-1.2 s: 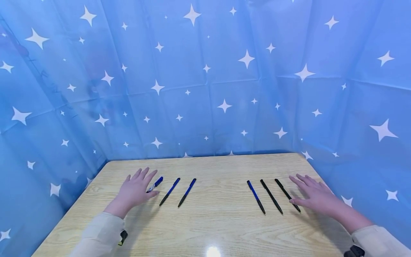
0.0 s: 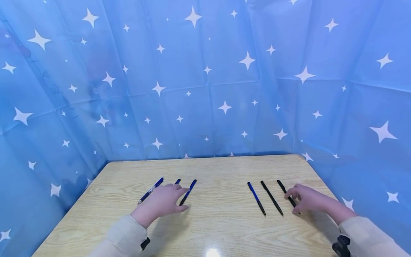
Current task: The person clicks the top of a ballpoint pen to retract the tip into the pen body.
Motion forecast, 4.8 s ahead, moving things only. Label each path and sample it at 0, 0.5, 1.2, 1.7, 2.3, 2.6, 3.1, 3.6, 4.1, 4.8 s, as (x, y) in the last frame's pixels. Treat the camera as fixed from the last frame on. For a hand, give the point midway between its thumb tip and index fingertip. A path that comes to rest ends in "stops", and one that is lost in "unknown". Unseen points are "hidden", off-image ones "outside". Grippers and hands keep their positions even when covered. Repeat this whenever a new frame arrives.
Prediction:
black ballpoint pen: (289, 196) (288, 196) (287, 191) (269, 188) (245, 185) (240, 182) (234, 176) (227, 167) (224, 167) (223, 168)
left hand: (192, 200) (203, 204) (216, 197) (226, 185) (231, 172) (235, 168) (234, 157) (228, 148) (228, 150) (226, 154)
right hand: (294, 206) (296, 206) (297, 200) (280, 198) (256, 197) (249, 195) (241, 188) (234, 180) (232, 179) (230, 182)

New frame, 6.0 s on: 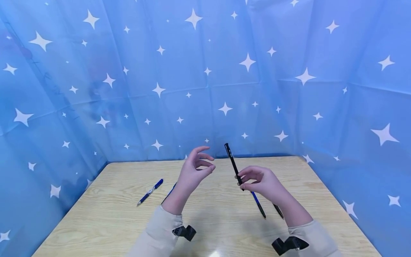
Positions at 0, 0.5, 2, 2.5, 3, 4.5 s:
black ballpoint pen: (235, 167) (254, 172) (292, 196) stops
left hand: (217, 156) (207, 168) (189, 198) (190, 200) (202, 197) (227, 196)
right hand: (244, 182) (265, 185) (305, 205) (301, 203) (286, 200) (279, 207)

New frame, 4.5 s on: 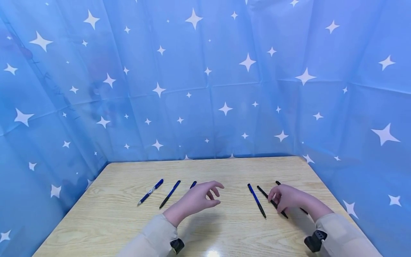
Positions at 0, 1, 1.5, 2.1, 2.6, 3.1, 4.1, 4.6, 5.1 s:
black ballpoint pen: (272, 202) (251, 186) (238, 182) (231, 178) (228, 176) (228, 176) (226, 178) (228, 178) (242, 179)
left hand: (227, 196) (232, 174) (233, 165) (233, 161) (233, 159) (233, 160) (231, 161) (229, 160) (220, 172)
right hand: (279, 207) (258, 193) (245, 189) (238, 186) (235, 186) (234, 186) (232, 188) (233, 188) (247, 186)

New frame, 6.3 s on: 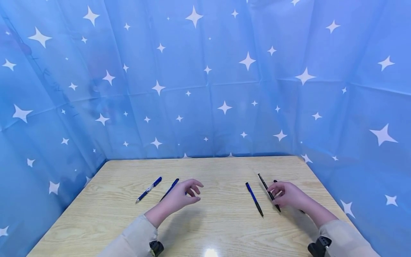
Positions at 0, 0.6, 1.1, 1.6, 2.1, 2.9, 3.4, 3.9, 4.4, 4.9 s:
blue ballpoint pen with black grip: (254, 199) (254, 199) (254, 199) (254, 199) (253, 199) (252, 200) (241, 194) (232, 190) (226, 182) (224, 175)
left hand: (207, 193) (204, 201) (204, 201) (208, 200) (211, 201) (213, 201) (218, 194) (222, 179) (225, 166) (227, 158)
right hand: (275, 198) (276, 203) (275, 203) (262, 201) (256, 207) (259, 206) (249, 199) (240, 195) (234, 189) (230, 186)

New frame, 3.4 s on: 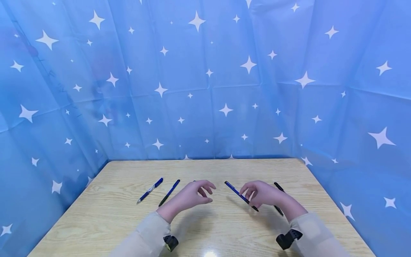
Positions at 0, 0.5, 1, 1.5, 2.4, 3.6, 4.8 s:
blue ballpoint pen with black grip: (241, 196) (232, 191) (227, 183) (224, 176) (221, 175) (223, 179) (246, 194)
left hand: (219, 194) (223, 180) (226, 168) (228, 159) (226, 159) (227, 161) (205, 183)
right hand: (249, 200) (240, 196) (235, 190) (230, 187) (228, 185) (229, 190) (253, 199)

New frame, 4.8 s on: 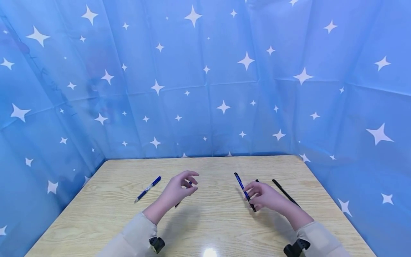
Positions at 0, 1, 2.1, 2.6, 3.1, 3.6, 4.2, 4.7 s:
blue ballpoint pen with black grip: hidden (184, 193) (184, 193) (185, 193) (184, 193) (190, 191) (205, 182) (218, 174)
left hand: (203, 182) (193, 188) (192, 193) (192, 197) (190, 198) (194, 196) (208, 186) (221, 180)
right hand: (251, 196) (252, 206) (241, 205) (241, 207) (239, 204) (233, 190) (230, 175) (231, 160)

